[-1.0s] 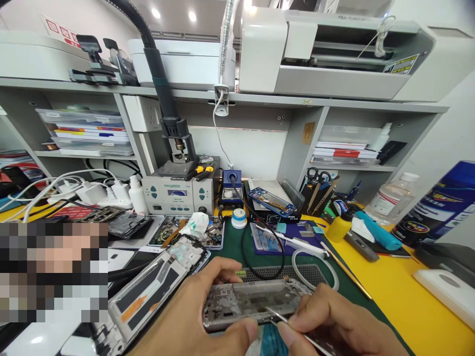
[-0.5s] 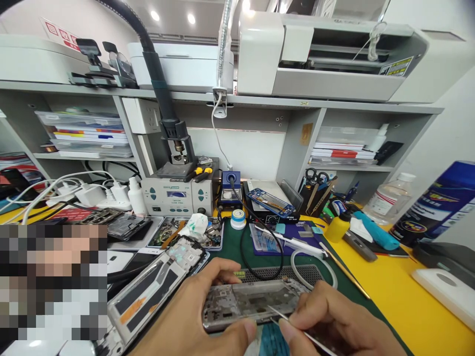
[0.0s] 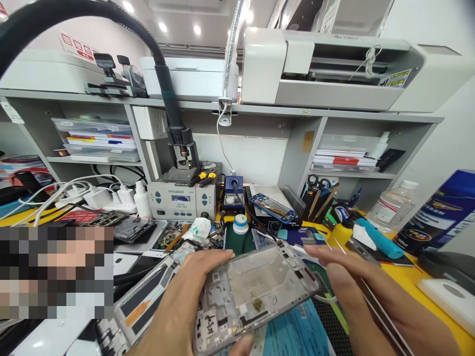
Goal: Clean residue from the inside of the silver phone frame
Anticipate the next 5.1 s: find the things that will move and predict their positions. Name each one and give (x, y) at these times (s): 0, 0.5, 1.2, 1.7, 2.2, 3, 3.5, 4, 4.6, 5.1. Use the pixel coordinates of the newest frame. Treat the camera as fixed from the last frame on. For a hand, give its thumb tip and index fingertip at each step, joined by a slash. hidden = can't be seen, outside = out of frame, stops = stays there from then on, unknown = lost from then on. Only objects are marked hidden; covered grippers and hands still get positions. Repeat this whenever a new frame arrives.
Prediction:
silver phone frame: (255, 296) (265, 302) (265, 299) (263, 293) (266, 301) (263, 289) (273, 177) (268, 183) (267, 186) (276, 165)
metal tweezers: (373, 304) (358, 283) (349, 278) (344, 277) (344, 275) (376, 282) hidden hidden hidden hidden
left hand: (228, 280)/(237, 256) (237, 312)/(244, 266) (236, 280)/(247, 256) (240, 257)/(238, 260) (242, 271)/(241, 258) (241, 288)/(240, 251) (200, 256)/(201, 228) (192, 249)/(194, 222) (192, 251)/(196, 223) (200, 255)/(196, 222)
right hand: (324, 270)/(311, 251) (293, 260)/(296, 250) (291, 260)/(290, 252) (288, 262)/(283, 252) (288, 263)/(282, 250) (305, 265)/(313, 281) (291, 166)/(290, 170) (276, 173)/(279, 177) (281, 175)/(284, 178) (303, 166)/(304, 167)

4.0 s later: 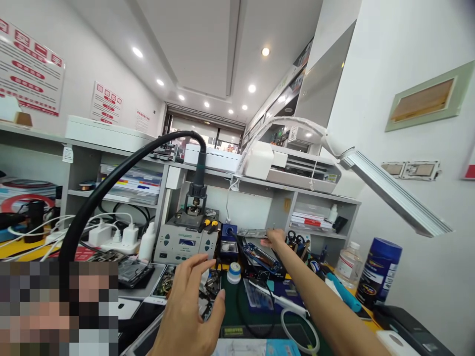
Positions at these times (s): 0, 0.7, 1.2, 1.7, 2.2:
silver phone frame: (257, 233) (255, 236) (265, 220) (248, 274) (246, 280)
left hand: (219, 282)/(218, 261) (221, 282)/(220, 262) (226, 285)/(218, 262) (244, 299)/(215, 266) (234, 297)/(202, 247)
right hand: (264, 226)/(265, 229) (267, 227)/(270, 230) (284, 224)/(285, 224) unknown

